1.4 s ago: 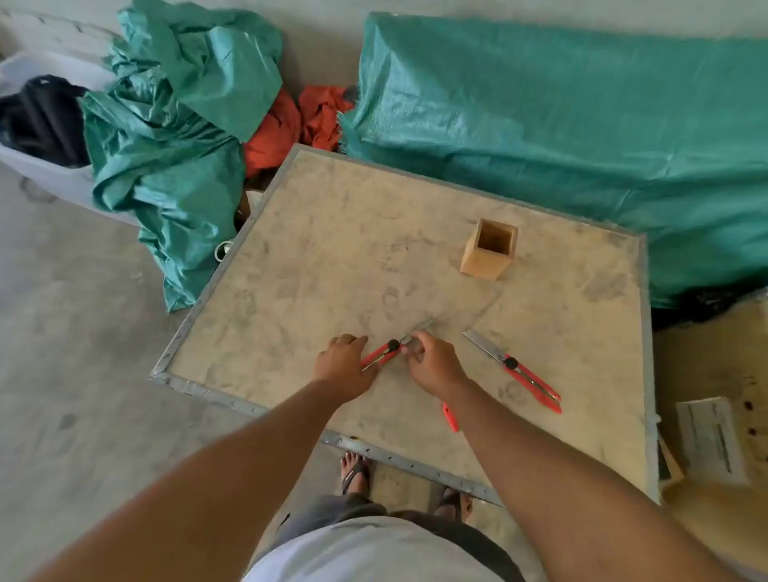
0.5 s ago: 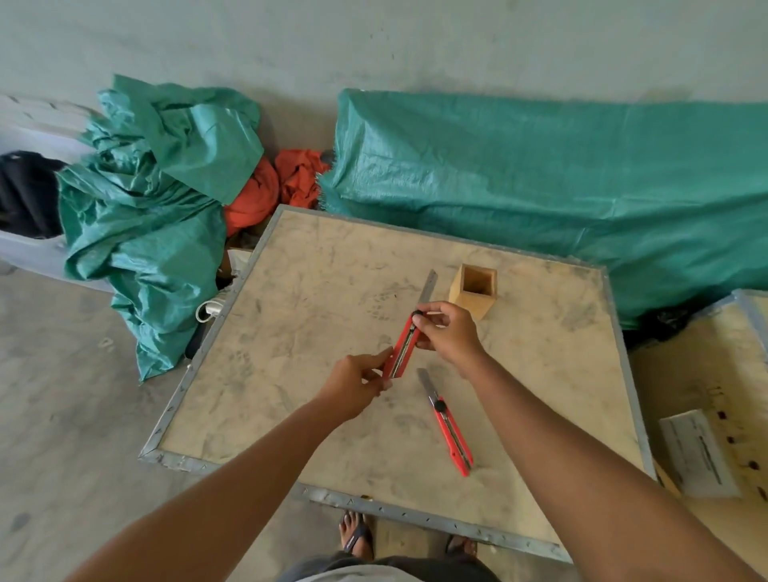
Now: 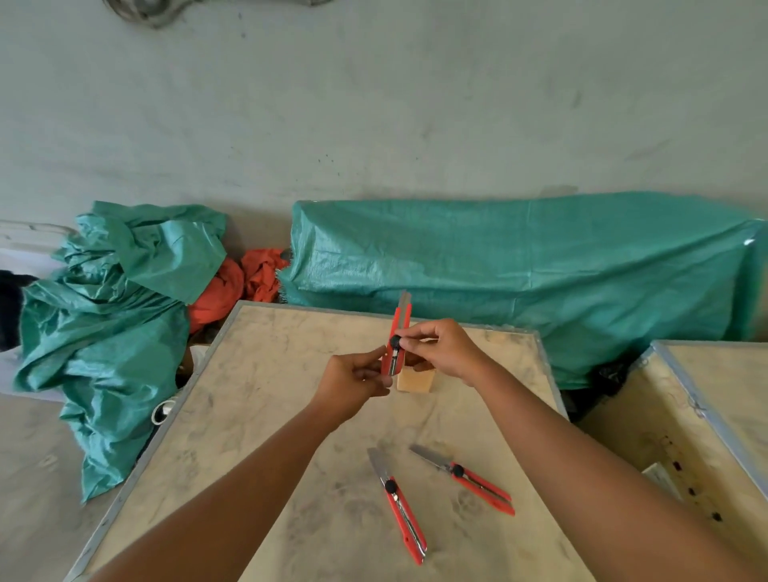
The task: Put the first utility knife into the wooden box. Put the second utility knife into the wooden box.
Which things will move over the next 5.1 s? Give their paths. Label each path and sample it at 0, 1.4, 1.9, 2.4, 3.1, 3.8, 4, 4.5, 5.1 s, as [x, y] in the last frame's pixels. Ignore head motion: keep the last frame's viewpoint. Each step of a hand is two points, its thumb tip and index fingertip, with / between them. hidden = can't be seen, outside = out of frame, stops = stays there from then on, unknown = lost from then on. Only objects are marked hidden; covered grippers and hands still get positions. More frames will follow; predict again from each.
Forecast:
red utility knife: [397, 336] [438, 287] [437, 303] [435, 331] [427, 346] stops
left hand: [388, 386]/[386, 353] [436, 337]/[428, 306] [423, 347]/[424, 319] [416, 363]/[399, 342] [418, 362]/[406, 344] [395, 434]/[381, 419] [401, 494]/[380, 474] [410, 536]/[404, 519] [408, 541]/[403, 516]
right hand: [400, 344]/[393, 332] [430, 312]/[443, 304] [444, 311]/[439, 298] [438, 339]/[434, 329] [438, 345]/[434, 336] [410, 421]/[404, 411] [407, 465]/[397, 454] [401, 487]/[392, 477] [397, 488]/[392, 479]

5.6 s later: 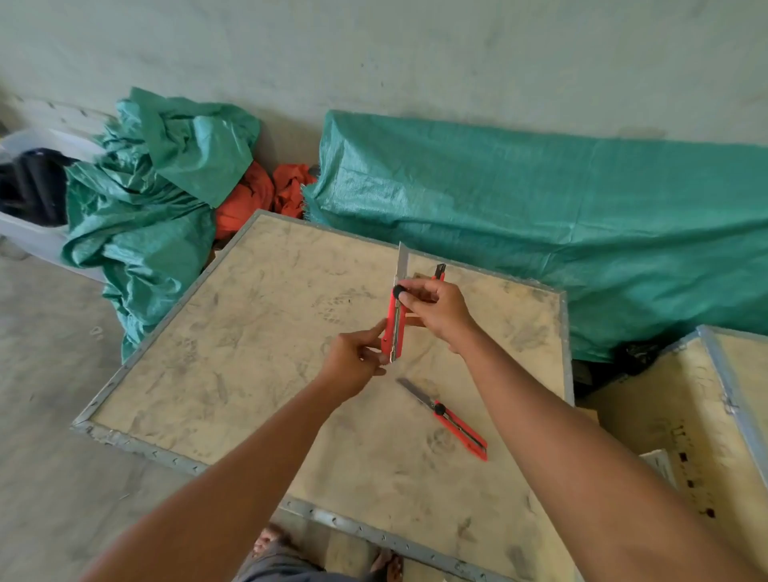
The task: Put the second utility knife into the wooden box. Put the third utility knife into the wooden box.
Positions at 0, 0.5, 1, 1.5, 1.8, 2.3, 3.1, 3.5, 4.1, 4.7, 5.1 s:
red utility knife: [396, 312] [409, 236] [413, 234] [417, 235] [422, 241] [447, 246] [433, 273] [427, 280] stops
left hand: [375, 359]/[387, 325] [397, 280]/[400, 243] [404, 279]/[404, 242] [406, 279]/[408, 242] [410, 280]/[413, 243] [423, 276]/[439, 254] [419, 298]/[414, 277] [418, 299]/[411, 278] [422, 337]/[416, 321] [419, 389]/[419, 375] [419, 398]/[422, 384]
right hand: [403, 301]/[399, 288] [413, 269]/[407, 252] [415, 269]/[409, 250] [412, 270]/[414, 254] [434, 241]/[427, 239] [451, 255]/[450, 241] [438, 285]/[433, 273] [440, 287]/[435, 274] [456, 330]/[454, 316] [445, 410]/[441, 398] [447, 424]/[437, 413]

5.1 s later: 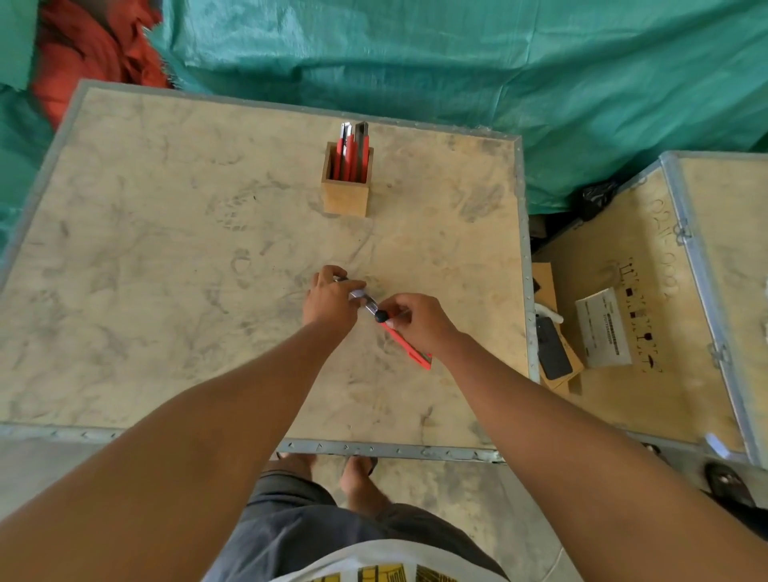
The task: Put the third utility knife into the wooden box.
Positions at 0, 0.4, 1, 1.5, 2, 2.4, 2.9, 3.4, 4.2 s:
red utility knife: [389, 325] [387, 310] [376, 156] [317, 140] [290, 120] [297, 77] [320, 70] [370, 82] [377, 115]
left hand: [362, 301]/[362, 286] [358, 284]/[363, 266] [352, 233]/[352, 180] [304, 238]/[312, 176] [273, 213]/[283, 154] [288, 187]/[298, 124] [302, 177]/[312, 116] [338, 171]/[350, 116] [347, 180]/[315, 134]
right hand: [396, 323]/[384, 314] [391, 309]/[374, 294] [386, 142]/[378, 99] [331, 128]/[318, 98] [305, 180]/[289, 145] [295, 144]/[306, 106] [321, 140]/[315, 104] [383, 92]/[379, 59] [386, 134]/[375, 116]

